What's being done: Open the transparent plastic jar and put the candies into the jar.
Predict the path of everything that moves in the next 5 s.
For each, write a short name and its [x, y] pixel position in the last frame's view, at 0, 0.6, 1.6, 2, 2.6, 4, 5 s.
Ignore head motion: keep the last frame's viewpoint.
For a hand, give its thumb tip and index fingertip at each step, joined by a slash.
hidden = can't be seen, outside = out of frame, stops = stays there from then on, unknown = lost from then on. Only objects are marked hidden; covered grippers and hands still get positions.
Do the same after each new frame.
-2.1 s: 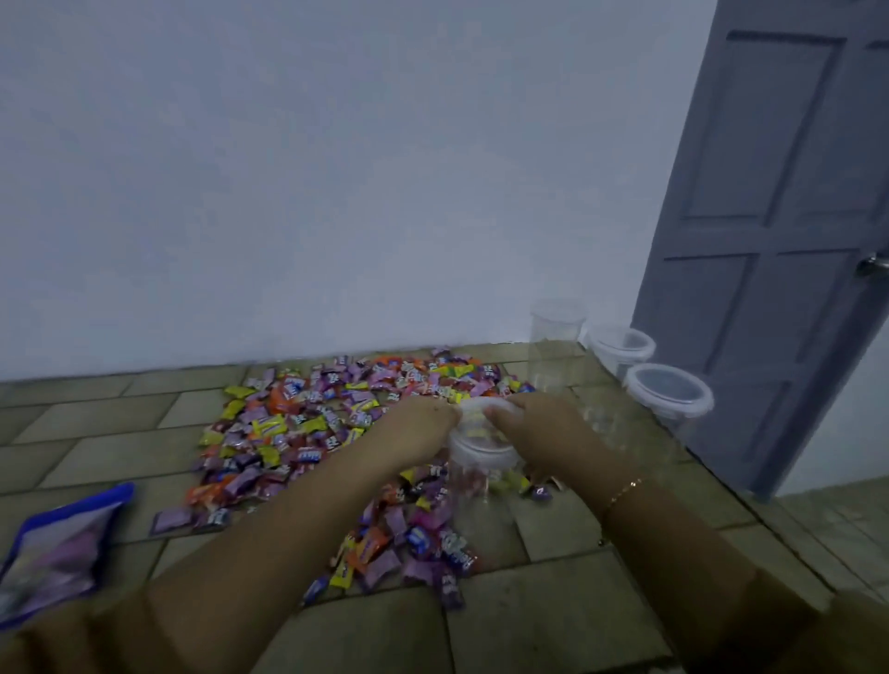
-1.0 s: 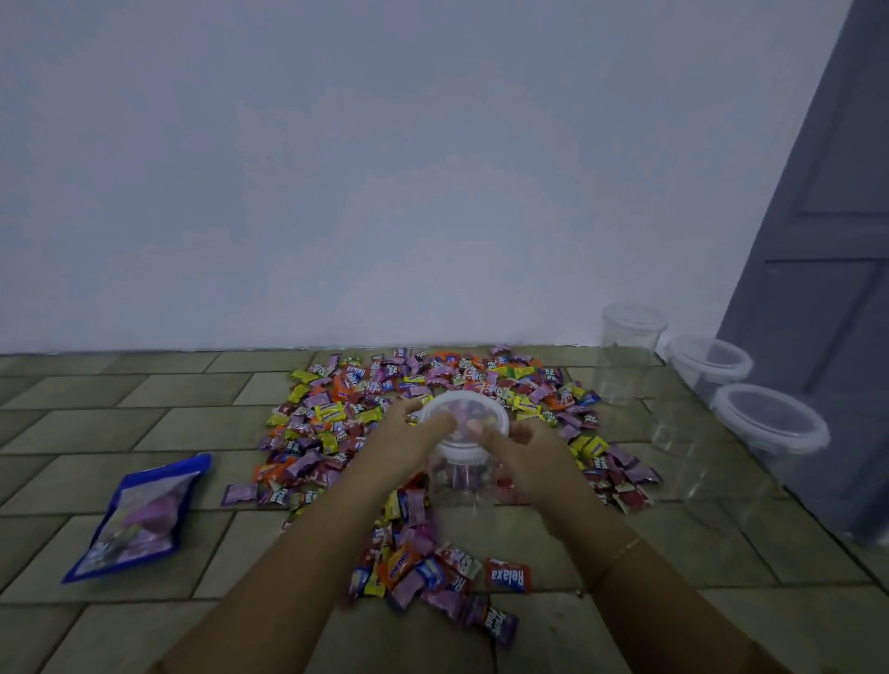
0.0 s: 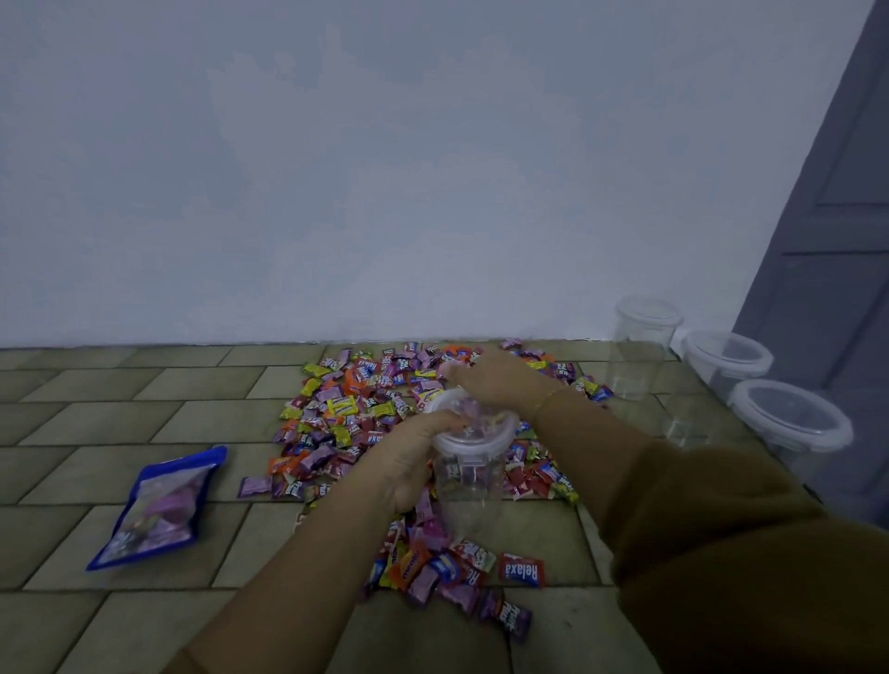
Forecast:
round white-rimmed clip lid: [472, 424] [468, 417] [555, 413] [598, 549] [580, 561] stops
handful of purple and blue candies: hidden hidden hidden hidden hidden [419, 554] [396, 436]
handful of red and purple candies: hidden hidden hidden hidden [495, 589] [474, 570] [558, 442]
left hand: [464, 425]/[476, 422] [467, 424]/[479, 422] [498, 476]/[452, 392] [485, 533]/[436, 453] [478, 600]/[447, 542] [436, 561]/[435, 532] [427, 435]/[412, 410]
right hand: [447, 363]/[461, 398] [462, 372]/[472, 392] [541, 391]/[537, 376] [613, 485]/[587, 519] [519, 544]/[516, 527] [469, 569]/[475, 569] [529, 429]/[547, 437]

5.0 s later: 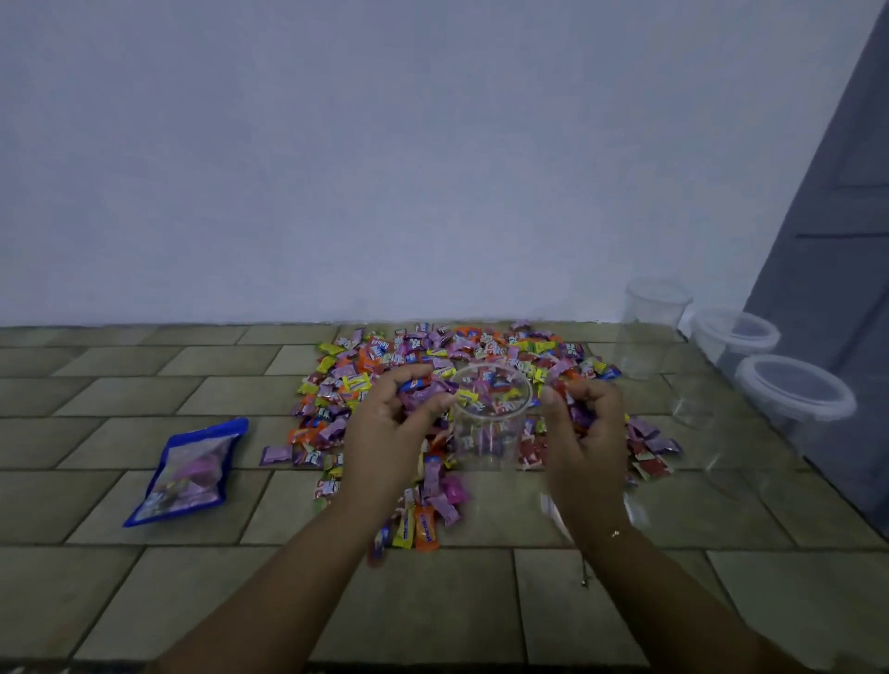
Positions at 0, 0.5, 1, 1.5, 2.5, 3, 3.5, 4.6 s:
handful of purple and blue candies: [417, 396] [471, 358] [473, 379] [485, 463] hidden hidden hidden hidden
handful of red and purple candies: [572, 400] [552, 312] [539, 332] [514, 351] hidden hidden hidden hidden
handful of pink and orange candies: hidden hidden hidden hidden hidden hidden [421, 457] [463, 339]
handful of red wrapped candies: hidden hidden hidden hidden hidden hidden [541, 428] [524, 353]
left hand: [446, 395]/[432, 371] [498, 354]/[484, 334] [508, 379]/[495, 359] [507, 405]/[471, 346] [440, 425]/[437, 402] [475, 499]/[435, 443] [434, 453]/[429, 442] [496, 335]/[456, 330]
right hand: [545, 389]/[561, 396] [537, 289]/[544, 299] [518, 316]/[519, 326] [495, 336]/[496, 353] [557, 395]/[555, 397] [517, 457]/[529, 416] [556, 433]/[537, 423] [505, 368]/[506, 334]

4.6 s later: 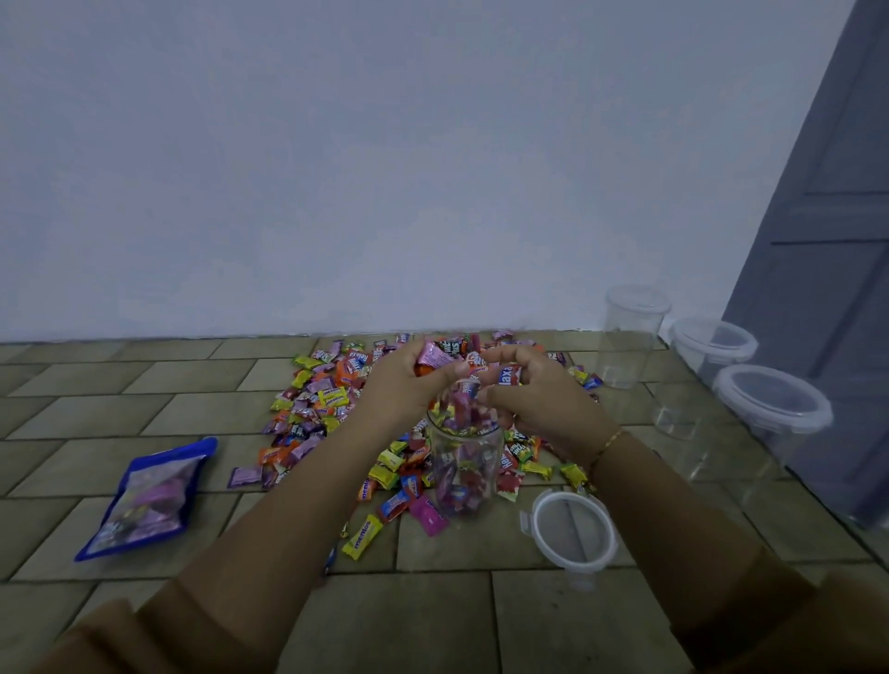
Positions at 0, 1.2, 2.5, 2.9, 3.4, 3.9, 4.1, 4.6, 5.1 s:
handful of candies with magenta wrapper: hidden [414, 509] [410, 488] [398, 476] [388, 359] [437, 384] [435, 397] [454, 482] [454, 482]
handful of orange and yellow candies: hidden hidden [515, 453] [524, 441] [548, 374] [532, 375] [526, 375] [509, 380] [488, 390]
left hand: [468, 356]/[429, 350] [435, 361]/[443, 354] [413, 501]/[414, 471] [399, 485]/[405, 468] [417, 362]/[407, 339] [466, 388]/[467, 375] [464, 394]/[467, 382] [466, 414]/[458, 374] [463, 420]/[447, 373]
right hand: [478, 390]/[478, 354] [521, 359]/[511, 348] [517, 471]/[495, 459] [524, 446]/[509, 447] [535, 378]/[536, 372] [504, 379]/[510, 374] [495, 378]/[501, 375] [487, 389]/[483, 387] [469, 389]/[462, 390]

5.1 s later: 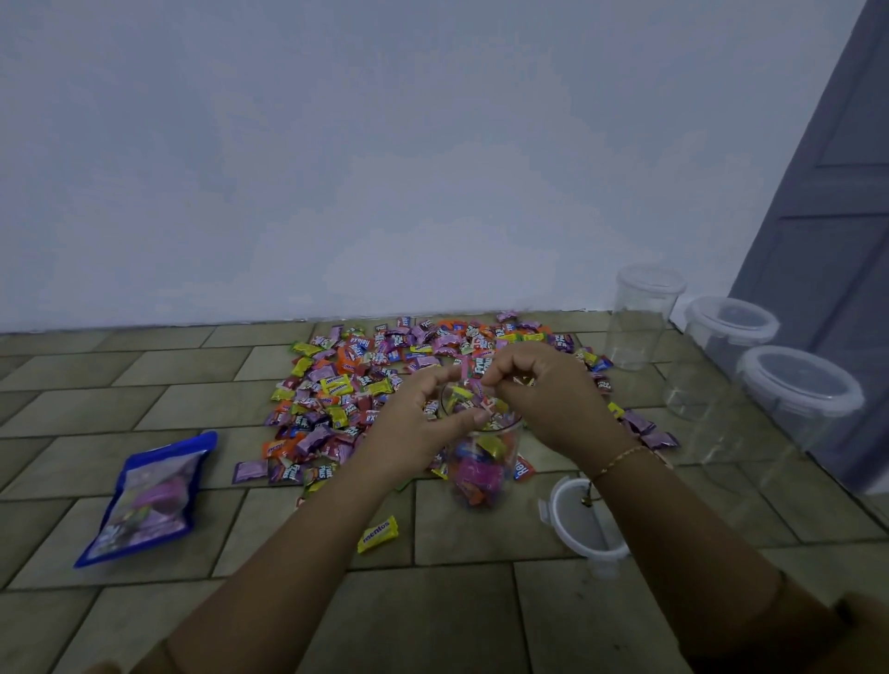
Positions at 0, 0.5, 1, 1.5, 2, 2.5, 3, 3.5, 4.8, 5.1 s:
handful of yellow and green candies: hidden hidden hidden hidden [397, 470] [378, 456] [395, 329] [432, 323] [449, 439] hidden
handful of purple wrapped candies: hidden hidden hidden hidden hidden [509, 434] [512, 335] [480, 360] hidden hidden
left hand: [484, 411]/[464, 361] [461, 395]/[459, 361] [393, 550]/[351, 486] [407, 516]/[369, 449] [424, 499]/[403, 435] [390, 457]/[380, 455] [405, 340]/[385, 324] [447, 334]/[447, 326] [403, 381]/[406, 369] [367, 559]/[368, 490]
right hand: [490, 378]/[485, 381] [513, 371]/[500, 376] [522, 477]/[507, 435] [462, 509]/[468, 432] [468, 470]/[460, 443] [509, 428]/[493, 425] [495, 335]/[487, 325] [458, 365]/[450, 338] [522, 391]/[510, 369] [513, 470]/[495, 414]

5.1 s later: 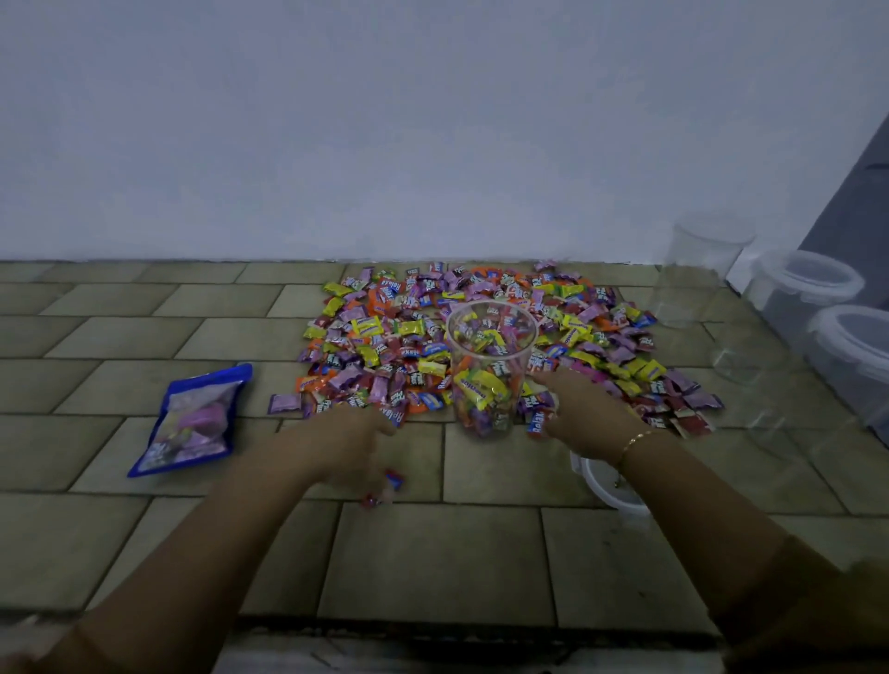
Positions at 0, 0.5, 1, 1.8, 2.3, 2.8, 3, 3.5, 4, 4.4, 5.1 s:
handful of red and blue candies: hidden [412, 422] [422, 404] [394, 306] [461, 291] [485, 346] hidden hidden hidden hidden hidden
handful of green and mixed candies: hidden hidden [527, 395] [568, 281] [529, 289] [518, 284] [504, 308] hidden hidden hidden hidden
left hand: [395, 494]/[396, 430] [425, 449]/[412, 367] [436, 410]/[425, 389] [418, 317]/[387, 341] [478, 298]/[457, 311] [472, 309]/[483, 298] [470, 311]/[477, 297] [413, 312]/[421, 306] [431, 396]/[416, 349] [436, 399]/[421, 344] [398, 400]/[421, 372]
right hand: [543, 421]/[527, 364] [522, 426]/[502, 372] [511, 417]/[500, 391] [550, 293]/[544, 276] [522, 306]/[501, 300] [513, 294]/[485, 275] [513, 302]/[486, 281] [567, 322]/[550, 304] [534, 410]/[523, 359] [541, 408]/[513, 359] [559, 387]/[535, 379]

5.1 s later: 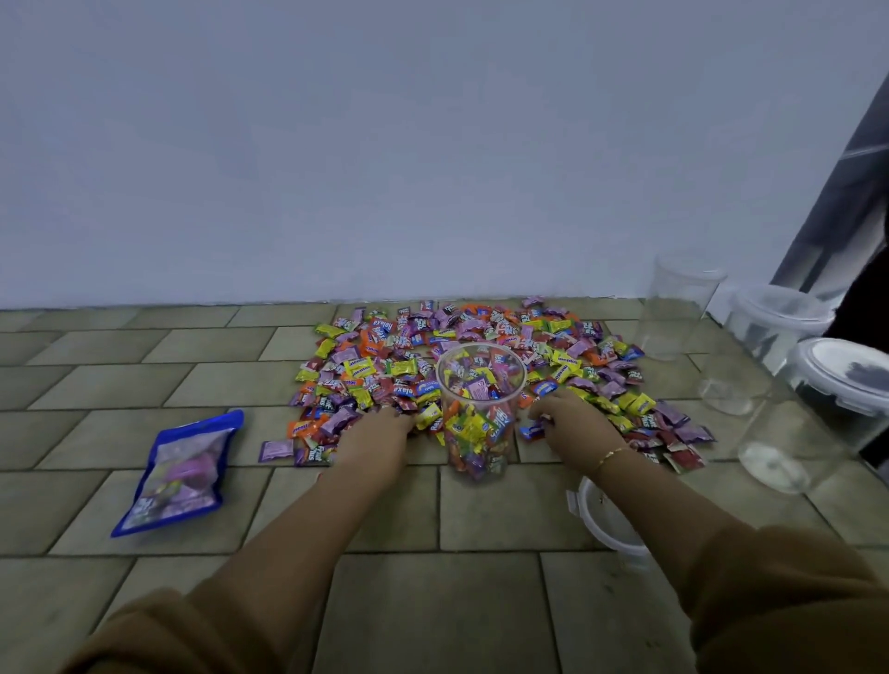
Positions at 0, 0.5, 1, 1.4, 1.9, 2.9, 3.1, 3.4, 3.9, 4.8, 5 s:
handful of mixed wrapped candies: [396, 421] [385, 415] [422, 340] [456, 349] hidden hidden hidden hidden hidden hidden hidden
handful of blue and purple candies: [538, 425] [536, 329] [512, 349] [511, 348] [501, 352] hidden hidden hidden hidden hidden hidden
handful of yellow and orange candies: hidden hidden hidden hidden hidden [420, 440] [405, 437] [387, 441] [368, 383] [443, 342] [445, 338]
handful of blue and red candies: hidden hidden hidden hidden hidden [537, 422] [544, 422] [545, 422] [535, 331] [505, 355] [484, 384]
left hand: [393, 440]/[416, 411] [387, 409]/[393, 396] [448, 329]/[445, 311] [471, 325]/[484, 323] [440, 311]/[467, 319] [431, 451]/[442, 412] [417, 435]/[431, 413] [397, 435]/[412, 422] [383, 378]/[384, 359] [453, 336]/[461, 318] [456, 333]/[466, 313]
right hand: [554, 422]/[530, 415] [529, 335]/[517, 314] [491, 363]/[483, 327] [494, 361]/[482, 328] [505, 349]/[483, 326] [525, 434]/[520, 412] [547, 419]/[533, 418] [542, 419]/[529, 406] [532, 345]/[528, 318] [504, 361]/[487, 319] [505, 364]/[487, 323]

